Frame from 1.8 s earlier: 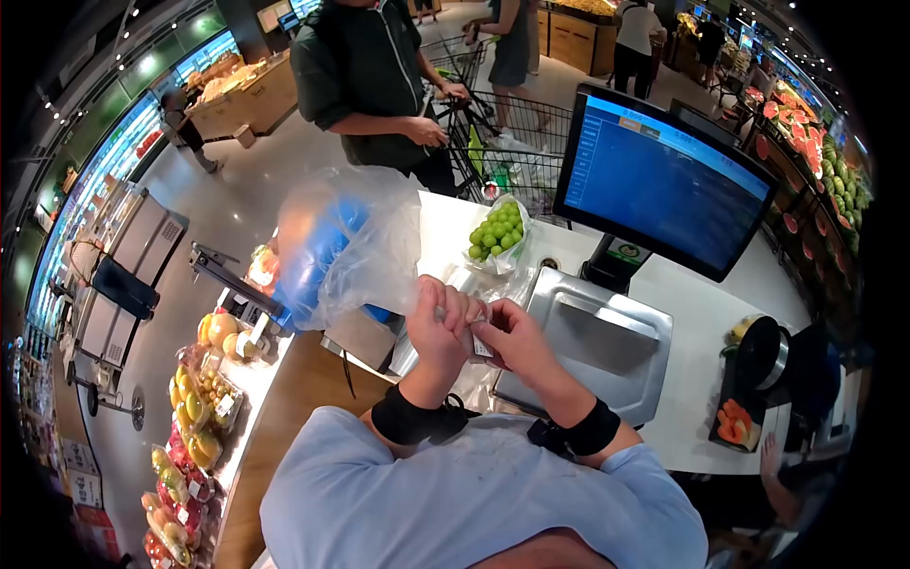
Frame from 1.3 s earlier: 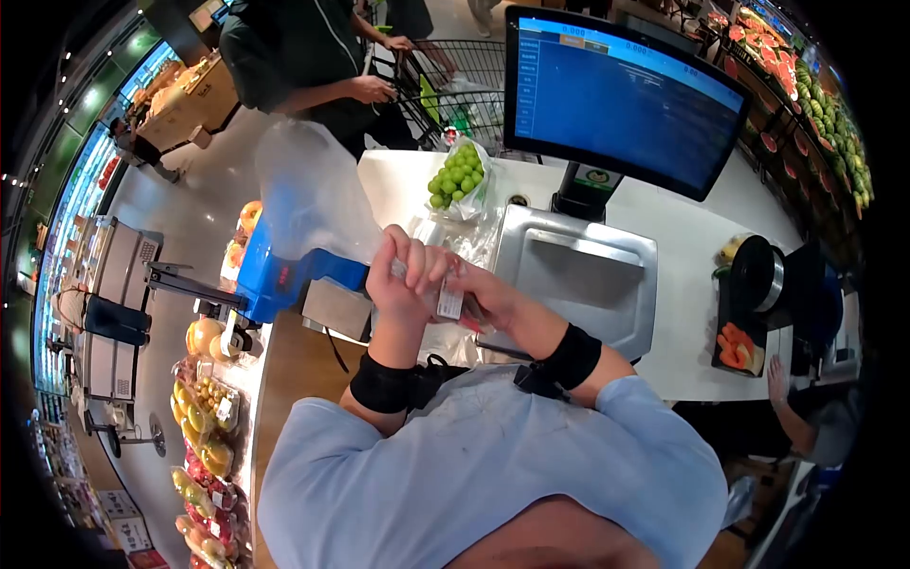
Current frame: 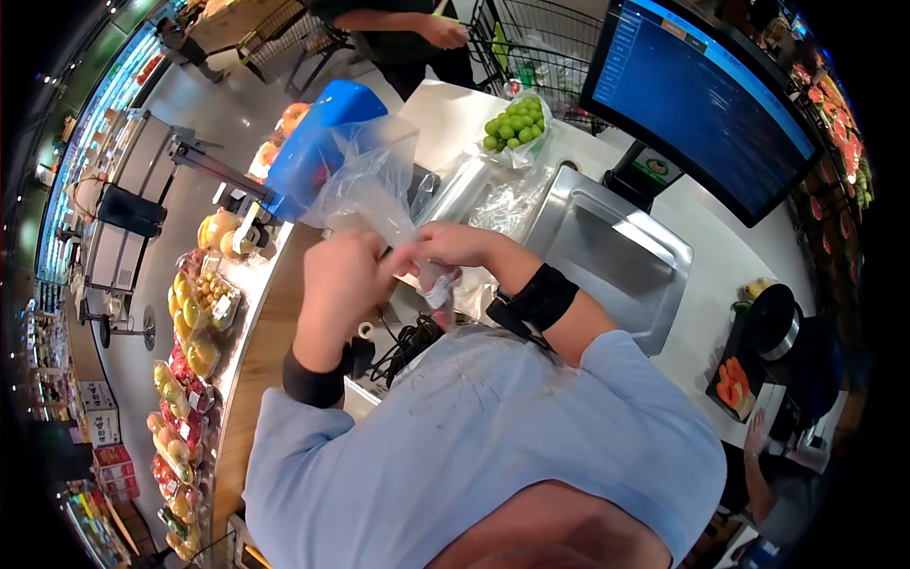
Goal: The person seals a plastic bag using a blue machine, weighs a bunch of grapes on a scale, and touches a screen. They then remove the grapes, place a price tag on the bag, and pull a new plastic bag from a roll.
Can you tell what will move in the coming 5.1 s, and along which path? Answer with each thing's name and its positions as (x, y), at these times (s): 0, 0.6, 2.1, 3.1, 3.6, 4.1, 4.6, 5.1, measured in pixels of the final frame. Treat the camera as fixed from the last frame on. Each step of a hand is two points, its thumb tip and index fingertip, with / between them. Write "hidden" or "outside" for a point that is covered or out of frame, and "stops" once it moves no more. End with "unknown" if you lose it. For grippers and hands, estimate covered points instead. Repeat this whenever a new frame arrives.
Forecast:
clear plastic produce bag with label: (373, 202) (172, 337) (242, 170) (441, 82) outside stops
left hand: (385, 268)/(364, 261) (287, 283)/(269, 281) (308, 206)/(310, 206) (453, 121)/(444, 120) (488, 107)/(487, 112) (506, 96)/(510, 118) (517, 112)/(517, 130) (520, 111)/(510, 133)
right hand: (406, 248)/(410, 265) (304, 276)/(311, 274) (328, 211)/(325, 213) (539, 131)/(545, 137) (528, 122)/(540, 136) (529, 113)/(545, 130) stops

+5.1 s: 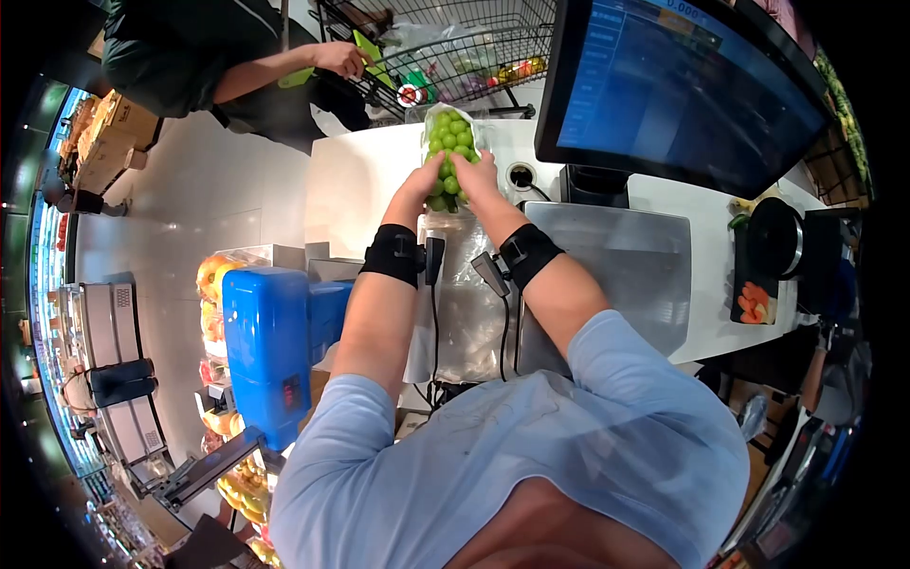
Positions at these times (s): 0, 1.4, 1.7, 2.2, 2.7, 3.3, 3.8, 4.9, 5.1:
bunch of green grapes in white paper: (449, 156) (528, 273) (607, 286) (617, 284) (618, 286) (624, 308) (618, 290) stops
left hand: (441, 147)/(440, 171) (535, 277)/(514, 283) (607, 293)/(576, 298) (617, 287)/(592, 289) (601, 281)/(594, 273) (608, 311)/(576, 292) (531, 301)/(512, 268) (581, 268)/(568, 241) (637, 245)/(638, 232)
right hand: (452, 150)/(479, 146) (534, 272)/(553, 232) (626, 299)/(634, 261) (640, 292)/(646, 261) (638, 295)/(648, 251) (653, 296)/(663, 251) (669, 283)/(672, 247) (703, 285)/(703, 254) (712, 283)/(711, 259)

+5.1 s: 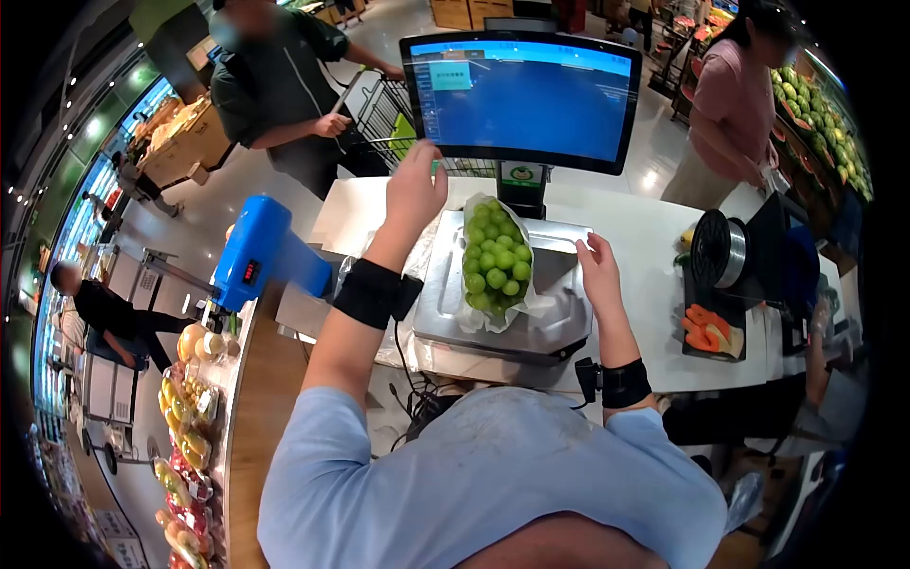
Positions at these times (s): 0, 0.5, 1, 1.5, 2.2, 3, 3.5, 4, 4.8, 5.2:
bunch of green grapes in white paper: (495, 256) (495, 256) (495, 256) (495, 256) (493, 254) (392, 198) (403, 194) (406, 200) (402, 195) (404, 203)
left hand: (441, 165)/(436, 154) (449, 130)/(447, 117) (451, 124)/(449, 112) (441, 131)/(434, 125) (463, 248)/(474, 249) (374, 180)/(394, 185) (396, 175)/(411, 178) (391, 193)/(392, 192) (375, 192)/(386, 191) (391, 198)/(396, 204)
right hand: (578, 240)/(589, 232) (616, 266)/(626, 261) (621, 269)/(629, 265) (620, 270)/(627, 267) (509, 234)/(519, 229) (408, 176)/(410, 180) (421, 175)/(417, 183) (417, 177)/(431, 188) (407, 182)/(429, 188) (429, 201)/(435, 203)

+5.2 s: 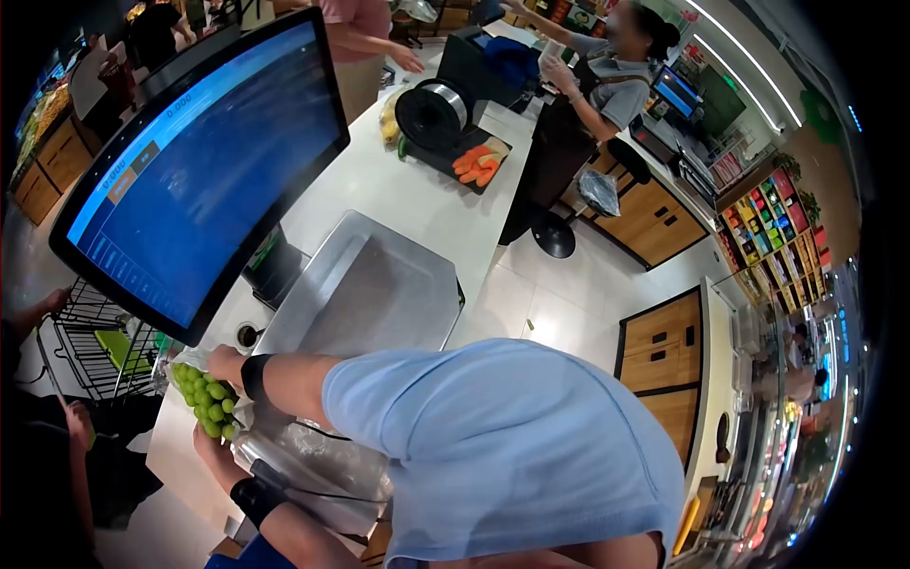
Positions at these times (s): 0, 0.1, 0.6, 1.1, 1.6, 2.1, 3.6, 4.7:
bunch of green grapes in white paper: (208, 400) (207, 399) (203, 401) (217, 435) (329, 398) (402, 318) stops
clear plastic tray: (210, 400) (210, 400) (206, 401) (220, 433) (329, 399) (400, 317) stops
left hand: (197, 412)/(202, 409) (201, 410)/(204, 410) (192, 417)/(196, 420) (202, 456)/(210, 461) (295, 434)/(299, 436) (371, 357)/(367, 362) (335, 380)/(320, 365) (204, 270)/(183, 255)
right hand: (214, 369)/(218, 364) (216, 370)/(218, 367) (208, 365)/(213, 363) (219, 391)/(224, 384) (335, 341)/(337, 344) (405, 272)/(408, 275) (457, 253)/(454, 251) (456, 252)/(456, 252)

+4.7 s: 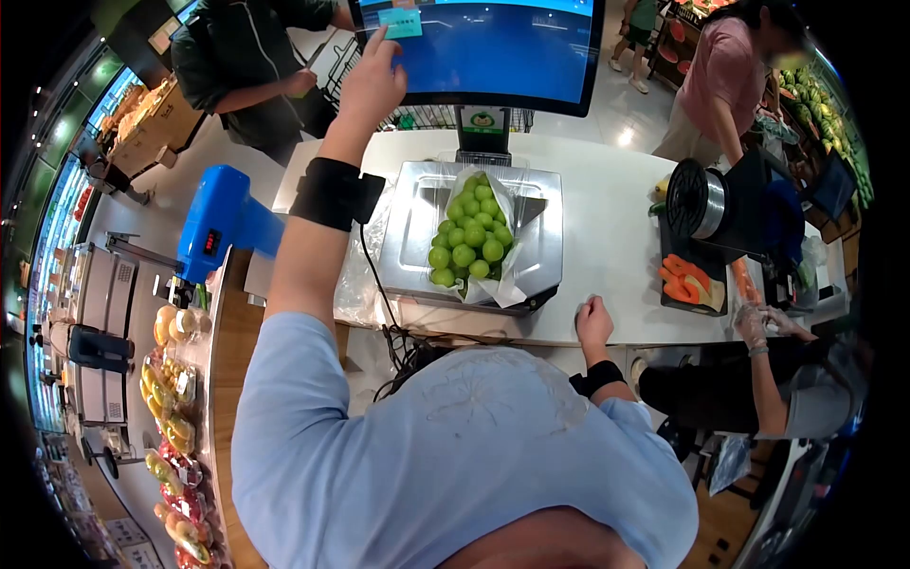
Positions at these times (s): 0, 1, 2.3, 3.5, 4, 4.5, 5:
left hand: (399, 64)/(397, 49) (401, 71)/(398, 57) (413, 67)/(410, 53) (355, 218)/(370, 244) (358, 226)/(372, 252) (388, 228)/(397, 245) (418, 247)/(422, 248)
right hand: (589, 300)/(589, 301) (588, 300)/(591, 298) (591, 300)/(592, 298) (589, 298)/(591, 295) (583, 304)/(583, 299) (555, 307)/(561, 301) (547, 305)/(552, 300)

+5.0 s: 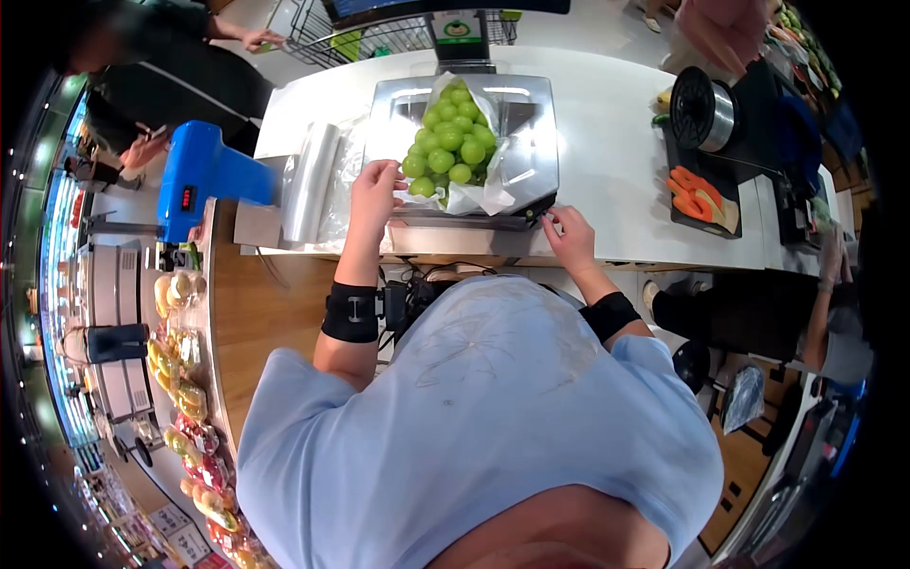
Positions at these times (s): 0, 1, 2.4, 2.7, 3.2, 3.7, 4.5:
bunch of green grapes in white paper: (449, 141) (449, 142) (445, 141) (451, 143) (482, 138) (581, 170) (609, 222)
clear plastic tray: (456, 144) (457, 144) (456, 147) (463, 148) (495, 132) (591, 162) (618, 217)
left hand: (393, 161)/(399, 162) (407, 158)/(411, 159) (416, 154)/(417, 149) (426, 153)/(431, 141) (435, 145)/(446, 133) (537, 162)/(549, 153) (580, 213)/(585, 204)
right hand: (545, 216)/(550, 210) (547, 214)/(550, 210) (560, 224)/(564, 224) (616, 194)/(629, 195) (540, 122)/(563, 113) (634, 175)/(664, 162) (650, 227)/(672, 219)

